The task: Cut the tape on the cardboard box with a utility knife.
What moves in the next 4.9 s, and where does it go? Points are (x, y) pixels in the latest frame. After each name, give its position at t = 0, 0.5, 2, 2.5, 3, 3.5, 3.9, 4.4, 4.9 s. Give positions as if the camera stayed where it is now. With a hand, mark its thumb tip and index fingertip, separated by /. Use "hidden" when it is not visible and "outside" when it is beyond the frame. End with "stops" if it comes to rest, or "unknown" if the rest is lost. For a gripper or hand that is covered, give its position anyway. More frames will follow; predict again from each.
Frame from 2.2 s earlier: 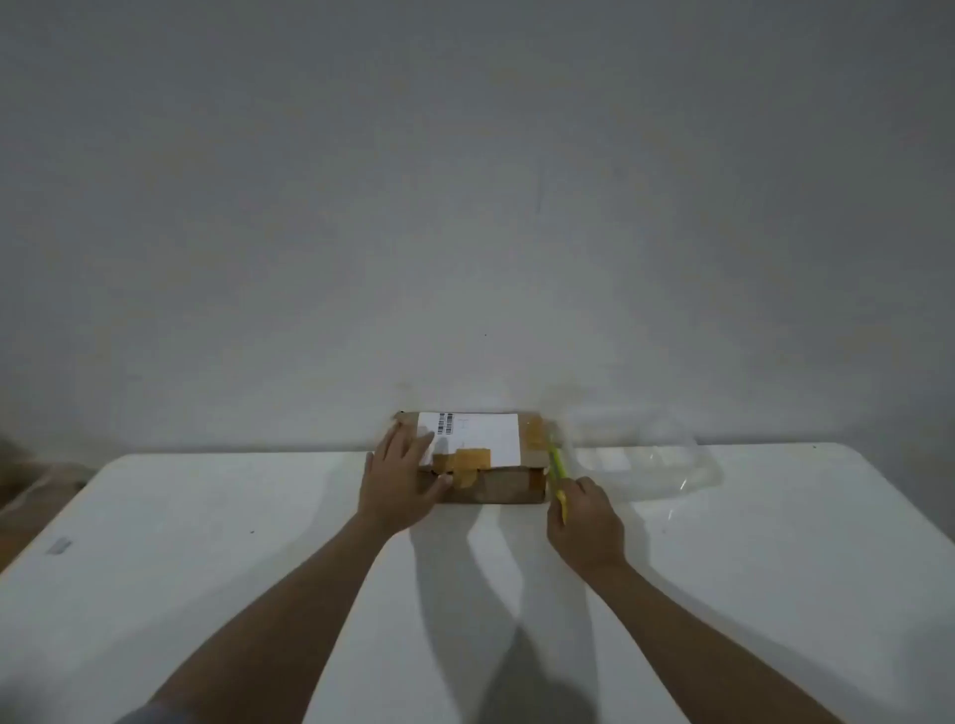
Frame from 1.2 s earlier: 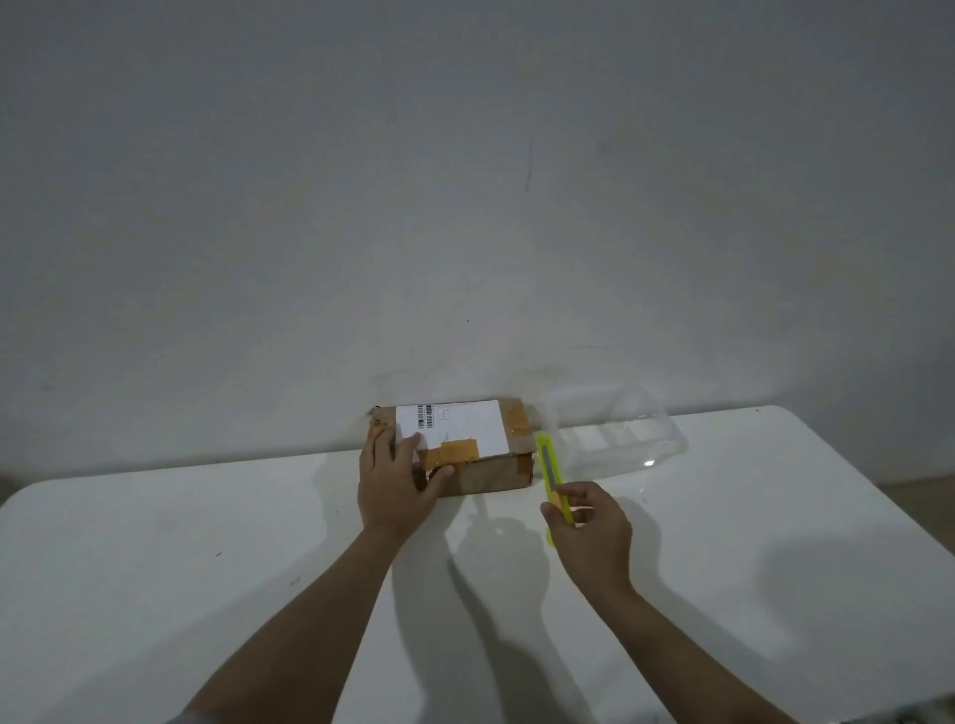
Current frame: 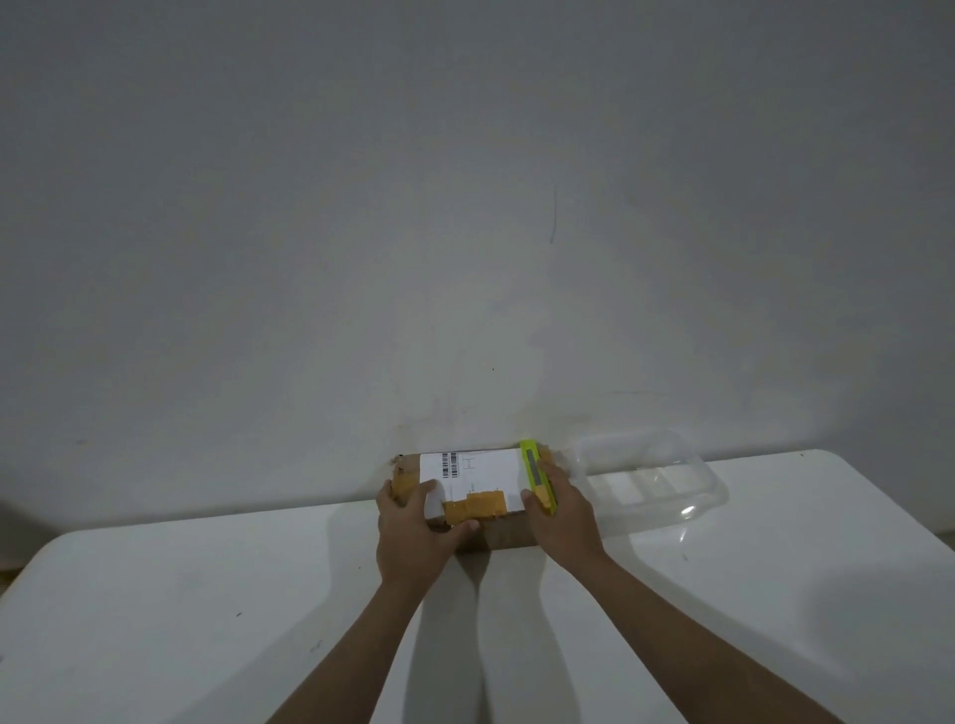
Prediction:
brown cardboard box with white label: (472, 496) (471, 559) (482, 599) stops
yellow-green utility knife: (537, 479) (553, 538) (619, 590) (635, 593) (629, 624) (626, 590) (632, 571) stops
left hand: (475, 525)/(432, 482) (478, 600)/(421, 539) (563, 590)/(542, 524) stops
right hand: (527, 488)/(539, 456) (538, 554)/(556, 498) (628, 604)/(615, 572) (636, 593)/(633, 573) (629, 628)/(616, 585) (634, 590)/(615, 551) (648, 583)/(624, 552) stops

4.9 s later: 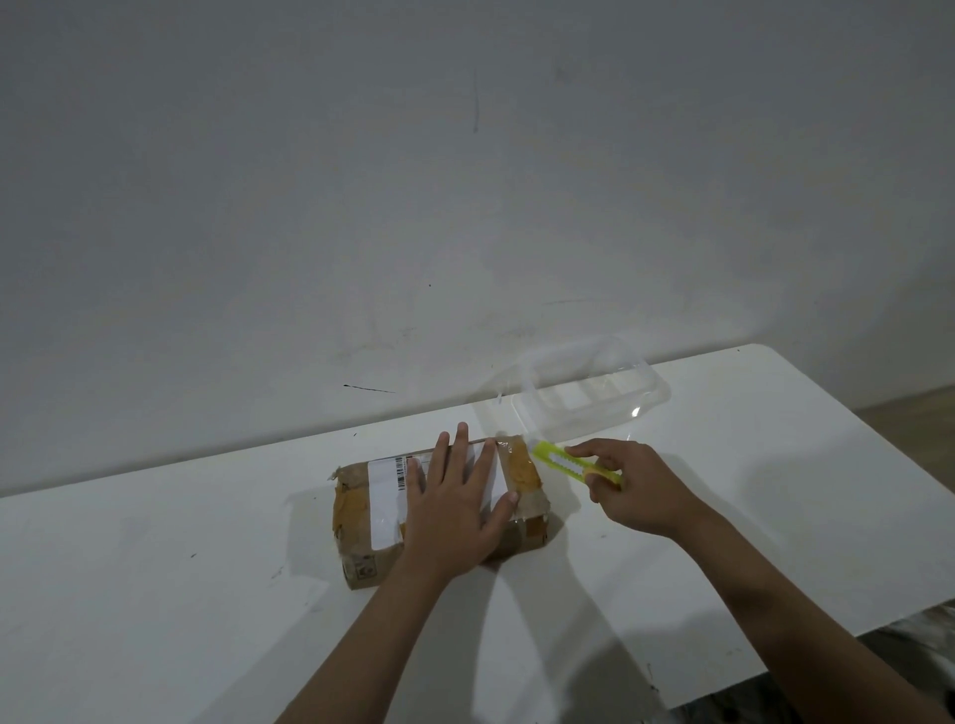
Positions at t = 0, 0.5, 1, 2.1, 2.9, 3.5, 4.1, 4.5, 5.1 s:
brown cardboard box with white label: (440, 509) (440, 510) (440, 510) (439, 508) (439, 509) (440, 506) (426, 538) (426, 547) (473, 531)
yellow-green utility knife: (579, 466) (586, 484) (591, 500) (572, 471) (582, 484) (600, 524) (596, 522) (567, 512) (558, 512)
left hand: (509, 489)/(488, 436) (511, 489)/(488, 437) (511, 489)/(488, 439) (511, 488)/(489, 438) (510, 489)/(490, 436) (510, 487)/(490, 434) (474, 530)/(466, 450) (441, 540)/(436, 460) (488, 514)/(439, 457)
right hand: (590, 474)/(565, 453) (600, 496)/(573, 473) (608, 504)/(580, 485) (582, 483)/(563, 455) (593, 491)/(569, 468) (617, 528)/(590, 508) (608, 538)/(591, 502) (575, 529)/(559, 492) (565, 527)/(549, 492)

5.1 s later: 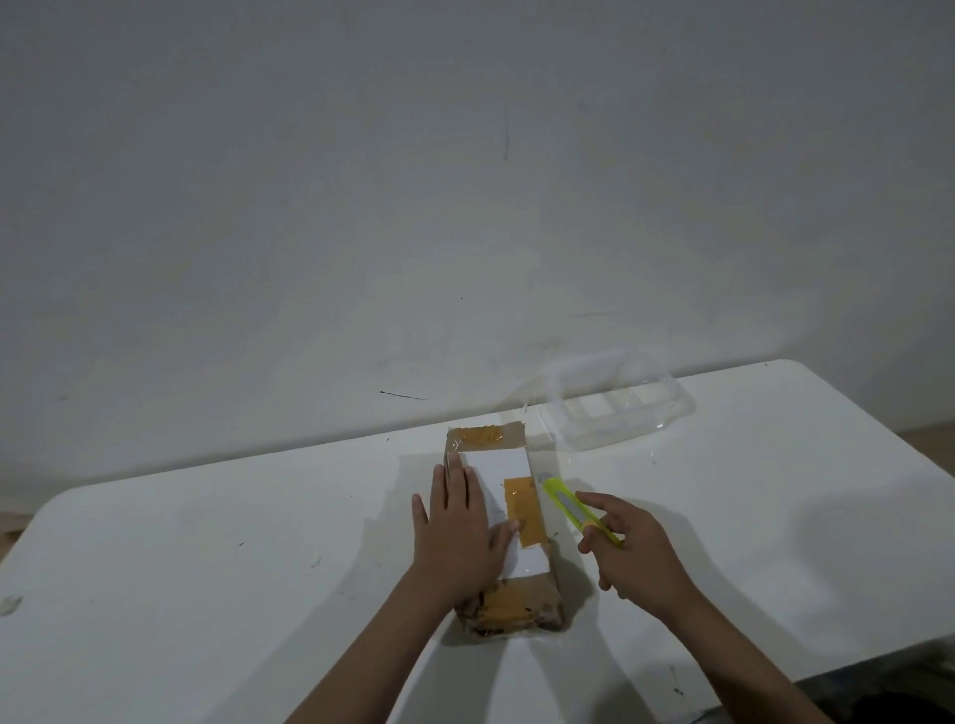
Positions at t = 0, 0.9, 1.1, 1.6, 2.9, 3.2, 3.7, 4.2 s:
yellow-green utility knife: (582, 512) (582, 527) (584, 533) (585, 542) (587, 510) (587, 505) (580, 511) (588, 544)
right hand: (588, 527)/(573, 493) (596, 535)/(570, 510) (597, 539)/(574, 515) (596, 546)/(571, 524) (587, 516)/(579, 496) (585, 510)/(579, 492) (584, 517)/(575, 498) (588, 542)/(577, 525)

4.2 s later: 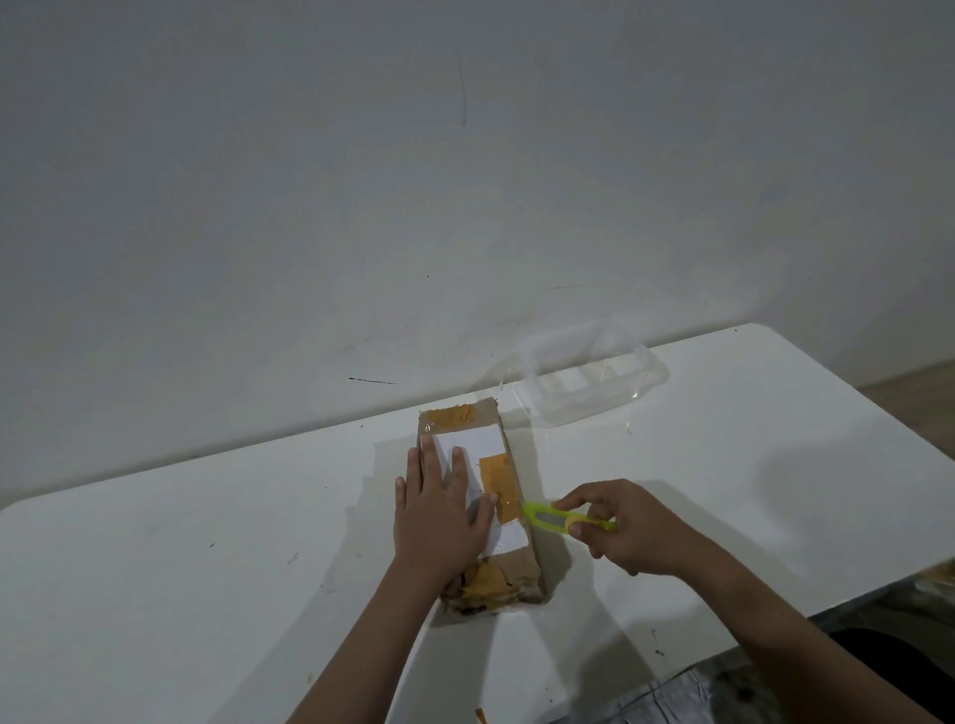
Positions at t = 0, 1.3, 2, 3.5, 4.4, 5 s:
brown cardboard box with white label: (477, 508) (480, 508) (462, 486) stops
yellow-green utility knife: (567, 519) (583, 506) (618, 485) (570, 460) (561, 463) (574, 483)
left hand: (490, 489)/(457, 438) (460, 547)/(473, 486) (518, 493)/(487, 445) stops
right hand: (567, 517)/(555, 502) (591, 513)/(579, 493) (618, 492)/(609, 472) (593, 483)/(579, 465) (585, 495)/(561, 462) (600, 508)/(578, 495)

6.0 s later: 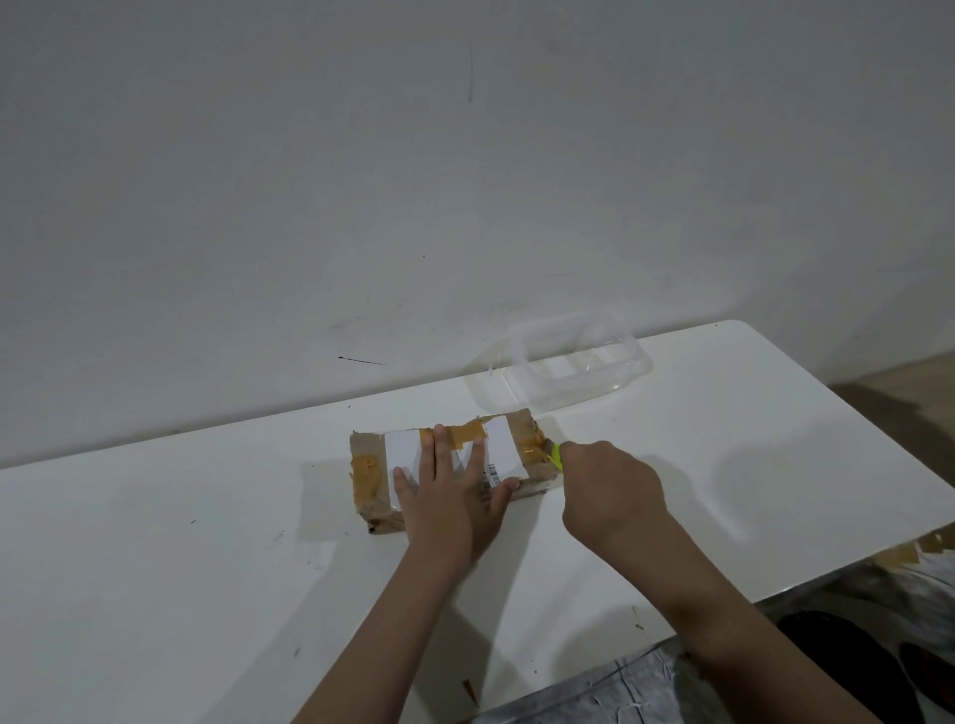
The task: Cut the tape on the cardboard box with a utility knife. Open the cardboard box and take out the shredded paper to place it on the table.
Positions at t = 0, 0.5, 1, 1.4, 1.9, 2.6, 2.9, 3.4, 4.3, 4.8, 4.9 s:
brown cardboard box with white label: (452, 470) (451, 470) (453, 470) (451, 469) (451, 467) (439, 468) (437, 470) (425, 473) (393, 455) stops
yellow-green utility knife: (560, 457) (578, 453) (562, 454) (581, 472) (613, 443) (611, 460) (586, 462) (558, 438) (513, 413) (492, 405) (492, 405)
left hand: (511, 475)/(476, 431) (510, 477)/(479, 430) (511, 474)/(478, 430) (512, 473)/(477, 428) (506, 482)/(482, 433) (534, 489)/(449, 441) (436, 546)/(442, 455) (446, 502)/(436, 433) (361, 509)/(400, 432) (333, 472)/(329, 427) (332, 485)/(294, 438)
right hand: (583, 481)/(568, 463) (591, 468)/(583, 452) (585, 478)/(566, 464) (604, 488)/(599, 485) (595, 455)/(586, 442) (597, 479)/(576, 444) (580, 480)/(556, 447) (554, 458)/(535, 426) (524, 450)/(519, 447) (494, 438)/(486, 423) (479, 441)/(476, 423)

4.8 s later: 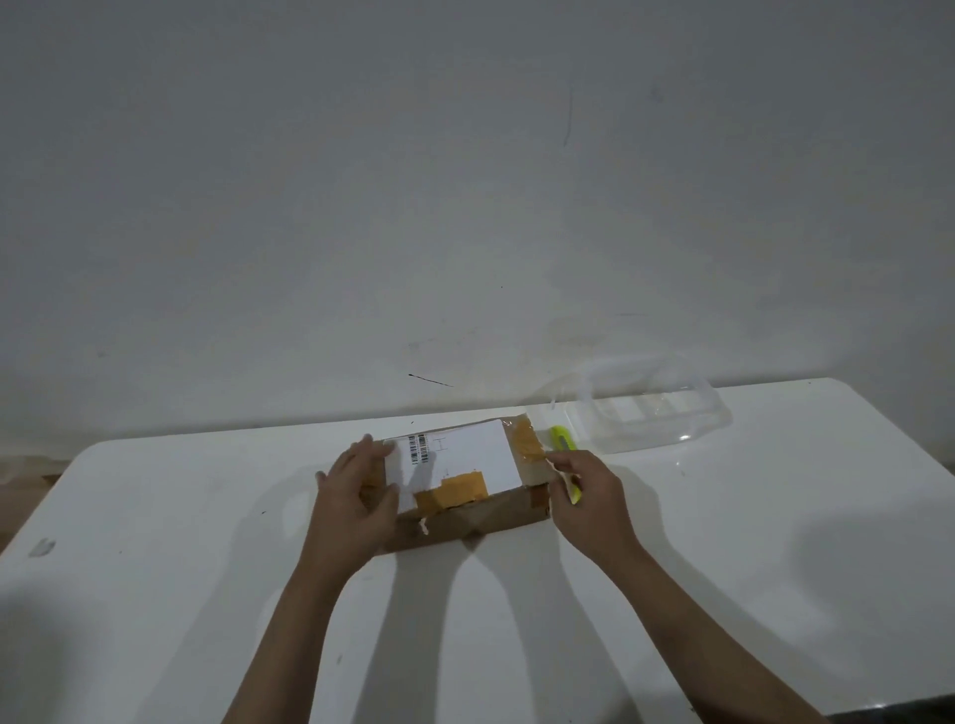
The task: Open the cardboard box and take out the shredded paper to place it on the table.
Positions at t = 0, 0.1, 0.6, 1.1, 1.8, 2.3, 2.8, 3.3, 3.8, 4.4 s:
bunch of white shredded paper: hidden hidden (448, 482) (448, 482) (448, 482) (448, 482) (451, 467) stops
left hand: (393, 487)/(394, 443) (391, 499)/(362, 449) (409, 513)/(360, 459) (406, 511)/(361, 476) (406, 515)/(378, 422) (441, 460)/(421, 422) (453, 490)/(416, 449) (450, 501)/(432, 446) (459, 519)/(443, 457) (450, 511)/(445, 458)
right hand: (553, 476)/(545, 459) (537, 477)/(536, 458) (522, 473)/(532, 439) (536, 434)/(556, 420) (507, 450)/(515, 407) (486, 453)/(488, 425) (465, 475)/(488, 439) (460, 492)/(474, 444) (461, 504)/(463, 467) (466, 504)/(461, 451)

